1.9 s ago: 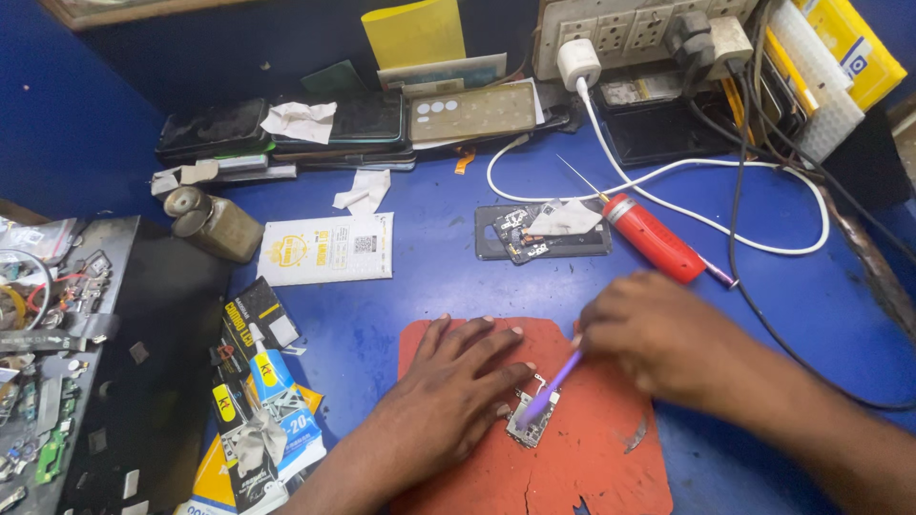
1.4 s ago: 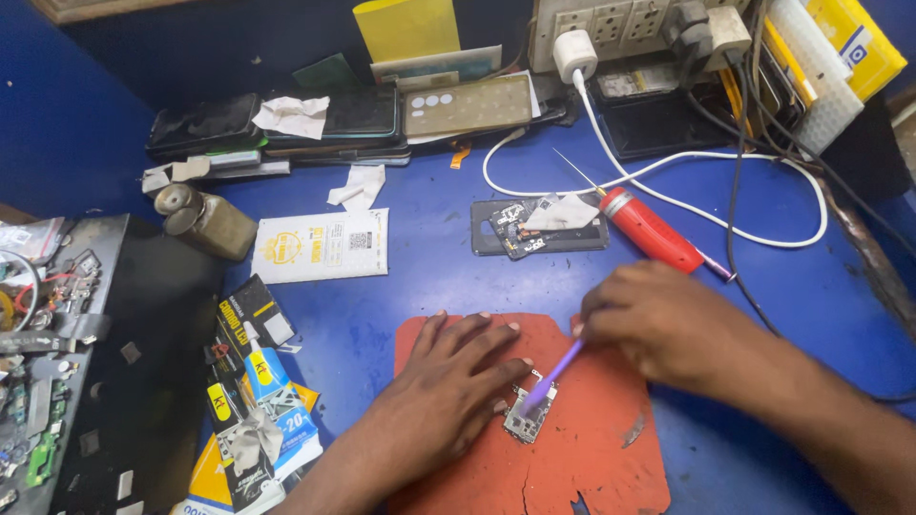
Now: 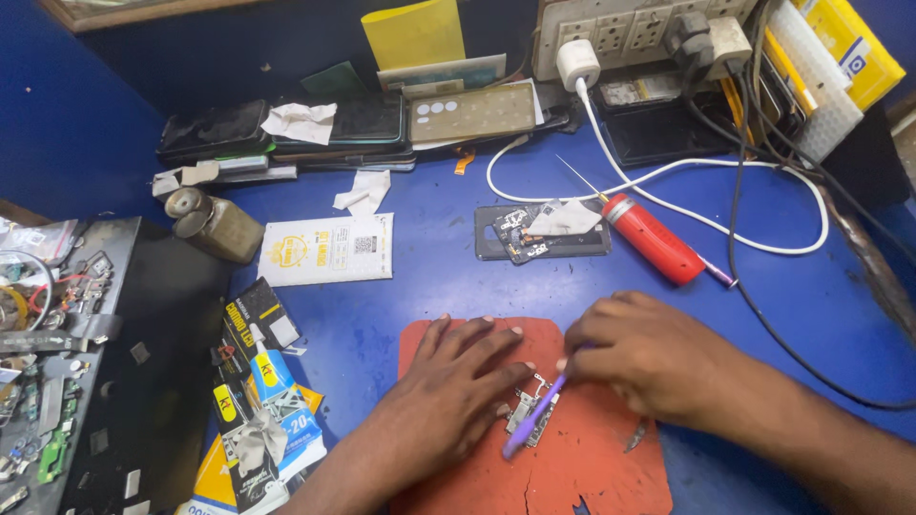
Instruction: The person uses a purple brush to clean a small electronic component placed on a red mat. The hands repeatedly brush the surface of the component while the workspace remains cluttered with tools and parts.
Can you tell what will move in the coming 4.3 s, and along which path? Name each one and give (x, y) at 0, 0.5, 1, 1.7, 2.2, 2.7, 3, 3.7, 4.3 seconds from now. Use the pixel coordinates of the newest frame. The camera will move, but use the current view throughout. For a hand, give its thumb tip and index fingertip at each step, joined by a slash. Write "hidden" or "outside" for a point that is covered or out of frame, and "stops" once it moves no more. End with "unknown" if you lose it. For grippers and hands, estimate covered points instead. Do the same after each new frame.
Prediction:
purple brush: (545, 403) (560, 364) (548, 389) (567, 362) (556, 395) (552, 389) (580, 350) (567, 382) (587, 359)
left hand: (503, 410)/(526, 370) (492, 409)/(525, 372) (484, 406)/(526, 368) (499, 405)/(528, 371) (499, 408)/(527, 370) stops
right hand: (621, 370)/(584, 366) (615, 351)/(572, 345) (626, 379)/(577, 363) (611, 348)/(578, 340) (627, 368)/(584, 360) (623, 371)/(580, 358) (626, 327)/(605, 314) (604, 351)/(595, 334) (621, 331)/(614, 321)

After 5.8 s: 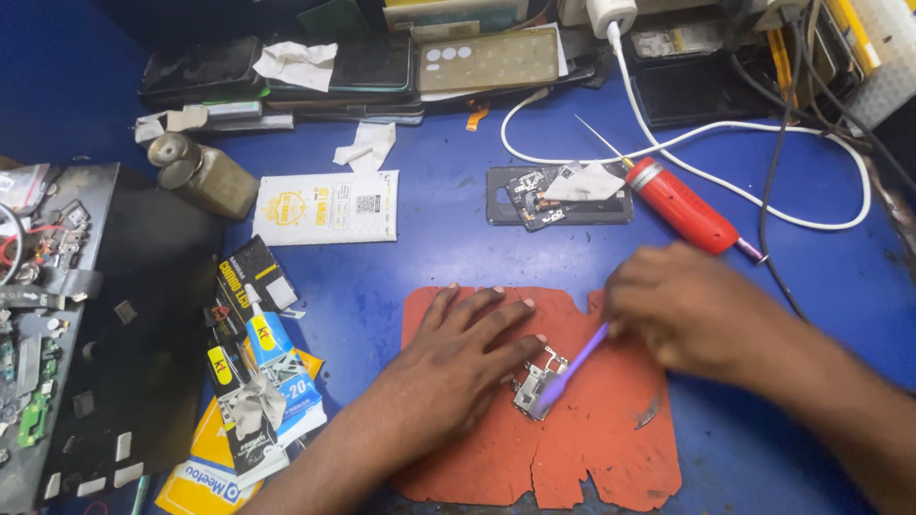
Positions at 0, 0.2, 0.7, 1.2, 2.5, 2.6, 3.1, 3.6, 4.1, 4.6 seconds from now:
purple brush: (580, 359) (572, 358) (591, 332) (566, 377) (569, 364) (587, 327) (565, 370) (574, 343) (576, 350) (564, 358)
right hand: (640, 330)/(622, 328) (648, 328)/(615, 318) (634, 314)/(618, 301) (633, 331)/(601, 320) (635, 331)/(613, 323) (630, 309)/(625, 304) (632, 334)/(611, 329) (640, 321)/(603, 309) (621, 330)/(600, 315) (633, 328)/(607, 317)

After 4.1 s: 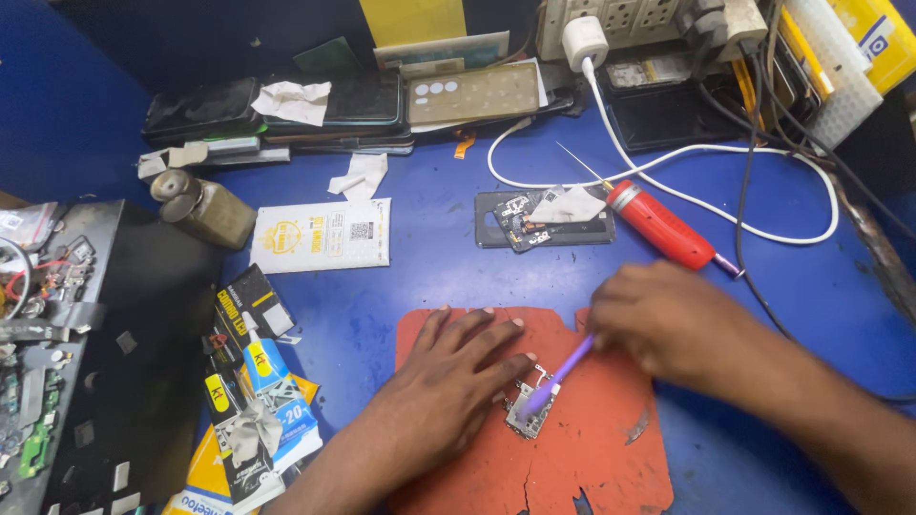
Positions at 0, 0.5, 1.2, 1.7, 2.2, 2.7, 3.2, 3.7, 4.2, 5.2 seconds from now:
purple brush: (565, 369) (555, 377) (552, 401) (574, 352) (555, 394) (559, 370) (565, 359) (545, 397) (554, 368) (546, 397)
right hand: (608, 347)/(587, 334) (620, 345)/(594, 336) (614, 356)/(596, 349) (611, 335)/(597, 321) (622, 357)/(592, 346) (617, 342)/(594, 335) (617, 340)/(585, 329) (617, 359)/(584, 350) (614, 347)/(584, 335) (617, 364)/(587, 353)

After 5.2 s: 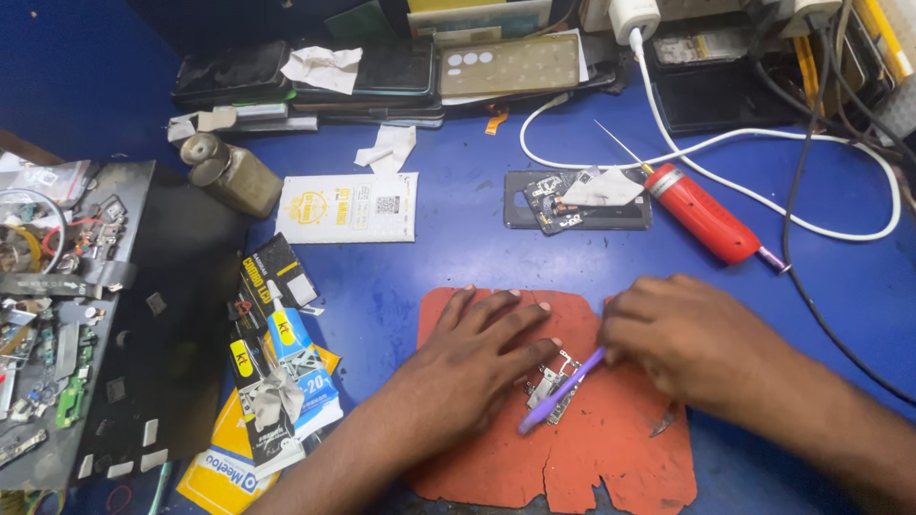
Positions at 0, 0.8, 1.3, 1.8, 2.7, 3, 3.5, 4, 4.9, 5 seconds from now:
purple brush: (570, 385) (589, 356) (599, 345) (577, 385) (577, 373) (581, 364) (595, 340) (570, 380) (576, 362) (573, 373)
right hand: (646, 356)/(615, 343) (663, 333)/(631, 326) (650, 326)/(626, 313) (649, 341)/(615, 327) (655, 339)/(624, 331) (652, 335)/(623, 328) (642, 321)/(620, 316) (638, 342)/(615, 332) (647, 334)/(614, 325) (645, 341)/(609, 334)

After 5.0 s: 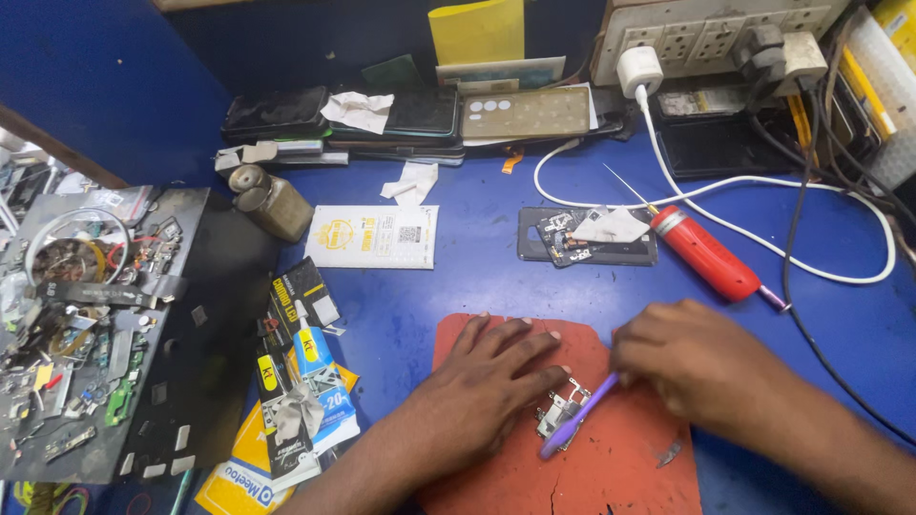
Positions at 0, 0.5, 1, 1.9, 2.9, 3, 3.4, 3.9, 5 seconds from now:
purple brush: (588, 406) (601, 379) (602, 382) (588, 404) (604, 373) (599, 376) (577, 413) (593, 388) (597, 377)
left hand: (525, 406)/(560, 373) (527, 406)/(562, 374) (528, 405)/(561, 375) (528, 407)/(561, 375) (531, 407)/(559, 374) (533, 408)/(561, 375) (517, 392)/(545, 366) (501, 396)/(534, 372) (512, 402)/(543, 374)
right hand: (659, 377)/(624, 369) (665, 359)/(625, 349) (671, 367)/(630, 352) (644, 368)/(624, 363) (645, 359)/(620, 347) (660, 360)/(621, 348) (652, 374)/(622, 366) (659, 372)/(623, 355) (654, 356)/(623, 346)

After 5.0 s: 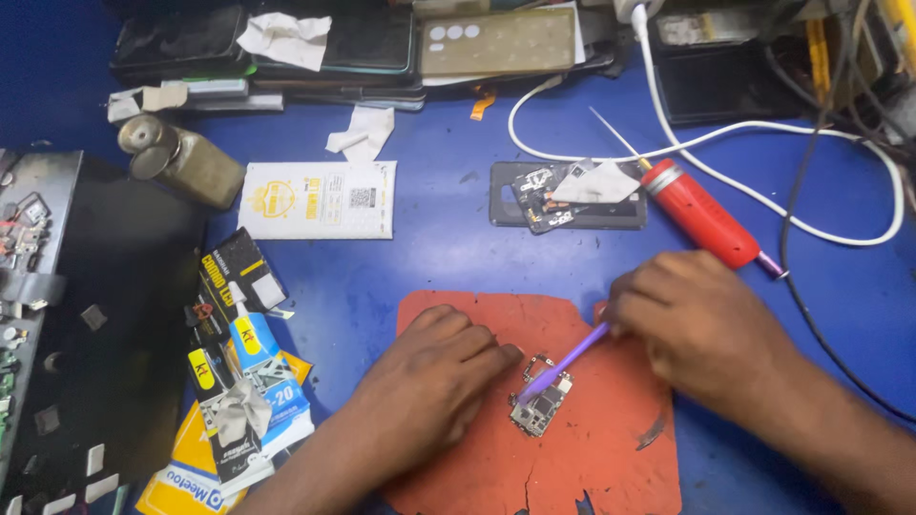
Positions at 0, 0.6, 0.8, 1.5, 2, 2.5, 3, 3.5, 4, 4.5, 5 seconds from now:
purple brush: (571, 358) (558, 369) (579, 344) (560, 388) (586, 350) (574, 376) (575, 371) (590, 344) (560, 394) (585, 342) (572, 371)
right hand: (634, 333)/(600, 324) (643, 353)/(614, 346) (635, 327)/(619, 324) (642, 354)/(613, 347) (626, 320)/(624, 320) (656, 341)/(624, 342) (652, 340)/(608, 323) (646, 323)/(624, 316) (634, 343)/(614, 342) (647, 324)/(625, 313) (648, 358)/(617, 342)

